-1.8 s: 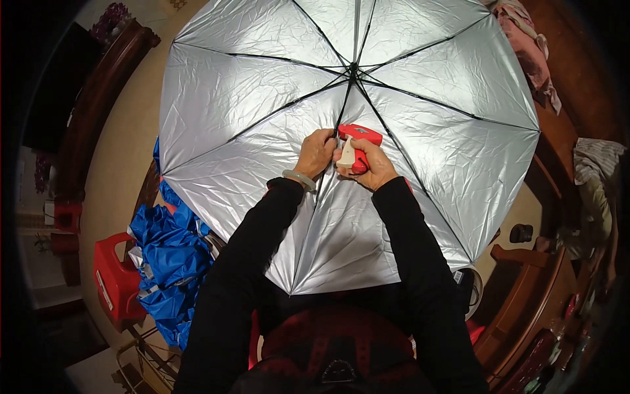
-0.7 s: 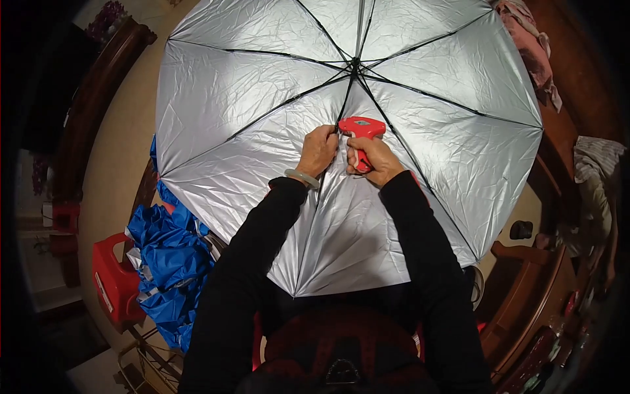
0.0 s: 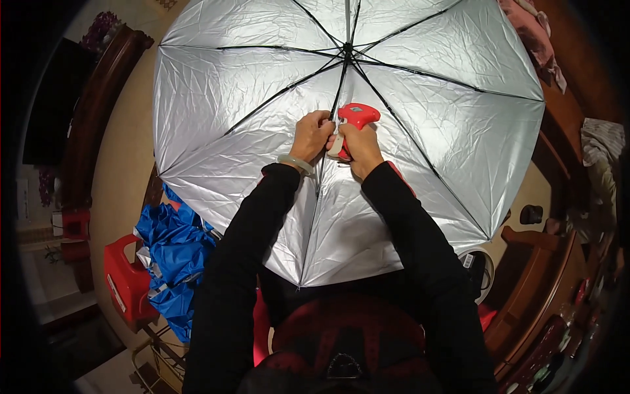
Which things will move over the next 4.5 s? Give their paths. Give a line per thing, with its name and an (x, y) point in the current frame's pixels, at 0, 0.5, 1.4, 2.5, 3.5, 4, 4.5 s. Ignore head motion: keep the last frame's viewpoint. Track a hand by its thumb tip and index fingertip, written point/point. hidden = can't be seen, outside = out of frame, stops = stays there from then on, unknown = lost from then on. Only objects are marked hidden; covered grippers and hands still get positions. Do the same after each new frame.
red tagging gun: (355, 120) (367, 132) (381, 116) (358, 136) (360, 134) (360, 136) (363, 132)
left hand: (332, 124)/(332, 119) (338, 131)/(339, 126) (299, 111)/(298, 105) (327, 133)/(329, 126) (317, 119)/(314, 113) (330, 132)/(333, 128) (332, 130)/(333, 126)
right hand: (343, 128)/(340, 125) (363, 135)/(353, 132) (367, 130)/(360, 127) (352, 138)/(345, 136) (346, 140)/(343, 136) (351, 140)/(342, 138) (358, 135)/(346, 131)

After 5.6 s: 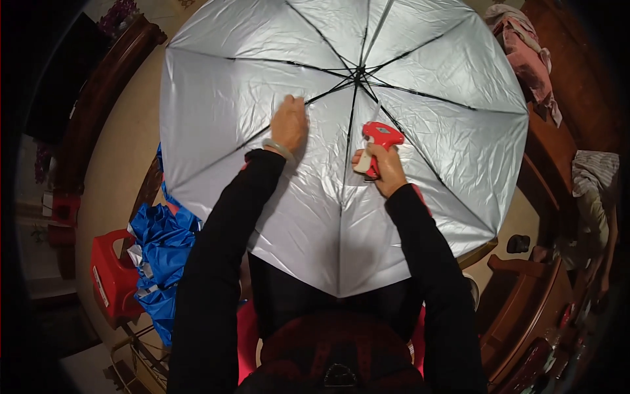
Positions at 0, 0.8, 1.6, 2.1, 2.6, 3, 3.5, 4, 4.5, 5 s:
blue umbrella with silver lining: (348, 116) (380, 110) (374, 85) (398, 114) (551, 183) (551, 183) (426, 142) (427, 100) hidden hidden
red tagging gun: (381, 140) (395, 139) (383, 115) (506, 128) (517, 219) (491, 224) (488, 230) stops
left hand: (307, 116)/(303, 112) (364, 135)/(365, 134) (356, 122)/(359, 121) (359, 139)/(360, 132) (542, 277)/(538, 283) (562, 365)/(552, 383) (404, 303)/(408, 292) (376, 353)/(376, 347) outside/(397, 393) outside/(448, 369)
right hand: (372, 145)/(367, 141) (392, 140)/(382, 137) (377, 124)/(368, 123) (495, 136)/(485, 129) (514, 221)/(513, 218) (486, 219)/(483, 219) (530, 220)/(529, 218) (432, 9)/outside unknown

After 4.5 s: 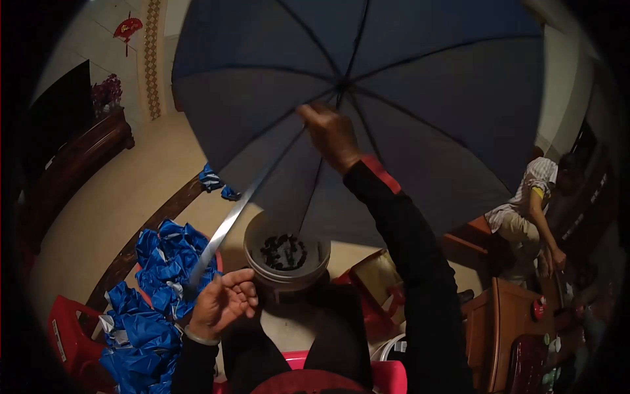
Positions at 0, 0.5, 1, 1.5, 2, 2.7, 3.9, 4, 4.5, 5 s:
blue umbrella with silver lining: (352, 103) (390, 107) (361, 116) (328, 123) (284, 212) (264, 268) hidden hidden hidden hidden
blue umbrella with silver lining: hidden hidden hidden hidden hidden hidden (159, 268) (159, 263) (146, 241) (221, 266)
left hand: (232, 276)/(253, 277) (285, 315)/(296, 314) (278, 307)/(289, 304) (287, 239)/(288, 233) (202, 243)/(199, 235) (263, 292)/(264, 287) (170, 282)/(160, 273) (169, 281)/(162, 273) (120, 229)/(120, 226) (161, 240)/(169, 226)
right hand: (312, 122)/(304, 116) (389, 94)/(376, 96) (365, 95)/(353, 103) (314, 156)/(303, 166) (290, 267)/(290, 263) (273, 303)/(269, 294) (265, 311)/(263, 308) (267, 312)/(265, 310) (263, 302)/(261, 300) (259, 270)/(258, 267)

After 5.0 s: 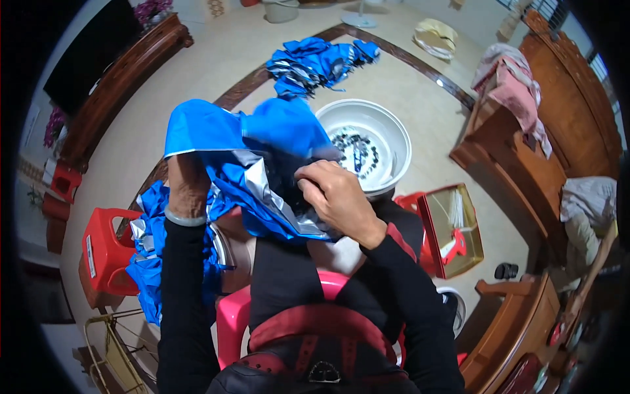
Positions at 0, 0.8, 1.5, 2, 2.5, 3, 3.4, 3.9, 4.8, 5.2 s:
blue umbrella with silver lining: (254, 165) (319, 189) (311, 145) (371, 93) (399, 27) outside outside (483, 13) (370, 74) (345, 120)
left hand: (171, 131)/(189, 112) (307, 210)/(307, 178) (288, 170)/(298, 151) (354, 205)/(364, 205) (347, 186)/(364, 187) (369, 192)/(413, 200) (384, 246)/(424, 263) (392, 230)/(430, 246) (310, 216)/(309, 201) (311, 247)/(308, 243)
right hand: (311, 177)/(310, 171) (346, 191)/(344, 190) (399, 184)/(400, 179) (366, 117)/(358, 121) (396, 69)/(377, 71) outside outside (477, 37)/(473, 20) outside (372, 78)/(379, 74)

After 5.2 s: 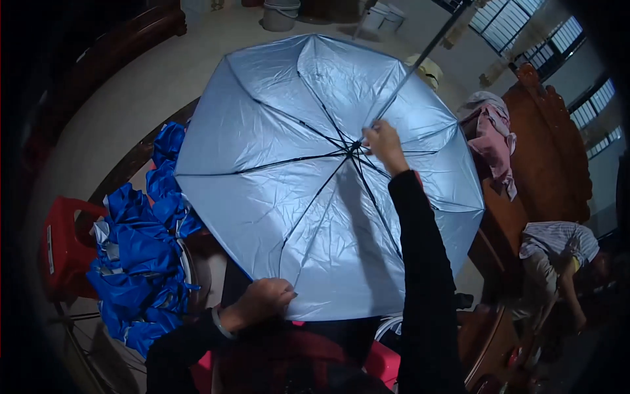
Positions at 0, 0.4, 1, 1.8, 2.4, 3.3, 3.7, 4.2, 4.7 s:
blue umbrella with silver lining: (337, 175) (342, 185) (373, 199) (327, 179) (325, 168) (333, 216) (335, 215) (318, 192) (317, 201)
left hand: (291, 299)/(288, 294) (296, 307)/(293, 303) (315, 291)/(317, 289) (217, 138)/(217, 141) (234, 232)/(231, 225) (283, 253)/(288, 248) (301, 266)/(301, 260) (211, 189)/(207, 172) (257, 238)/(262, 233)
right hand: (368, 131)/(374, 127) (350, 252)/(347, 240) (333, 321)/(336, 313) (352, 214)/(353, 196) (298, 271)/(285, 257) (337, 287)/(331, 280) (347, 280)/(341, 273) (434, 257)/(430, 251) (290, 279)/(283, 262)

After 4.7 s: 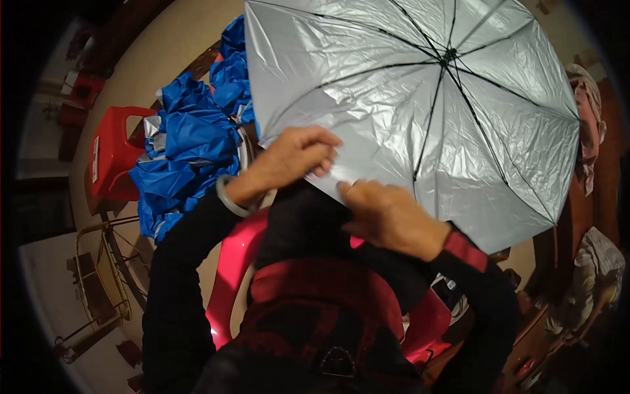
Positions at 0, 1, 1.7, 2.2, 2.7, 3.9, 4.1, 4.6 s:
red tagging gun: hidden hidden (568, 229) (544, 222) (557, 221) (396, 205) (395, 207) (391, 217)
blue umbrella with silver lining: (418, 103) (452, 107) (506, 102) (520, 115) (489, 89) (412, 160) stops
left hand: (324, 146)/(332, 142) (359, 206)/(360, 192) (462, 149)/(456, 141) (475, 147)/(473, 141) (433, 132)/(423, 131) (366, 185)/(370, 188) stops
right hand: (364, 213)/(357, 185) (419, 247)/(417, 234) (557, 209)/(561, 201) (538, 220)/(537, 227) (549, 220)/(548, 219) (385, 205)/(382, 200) (382, 207)/(379, 203) (380, 216)/(373, 207)

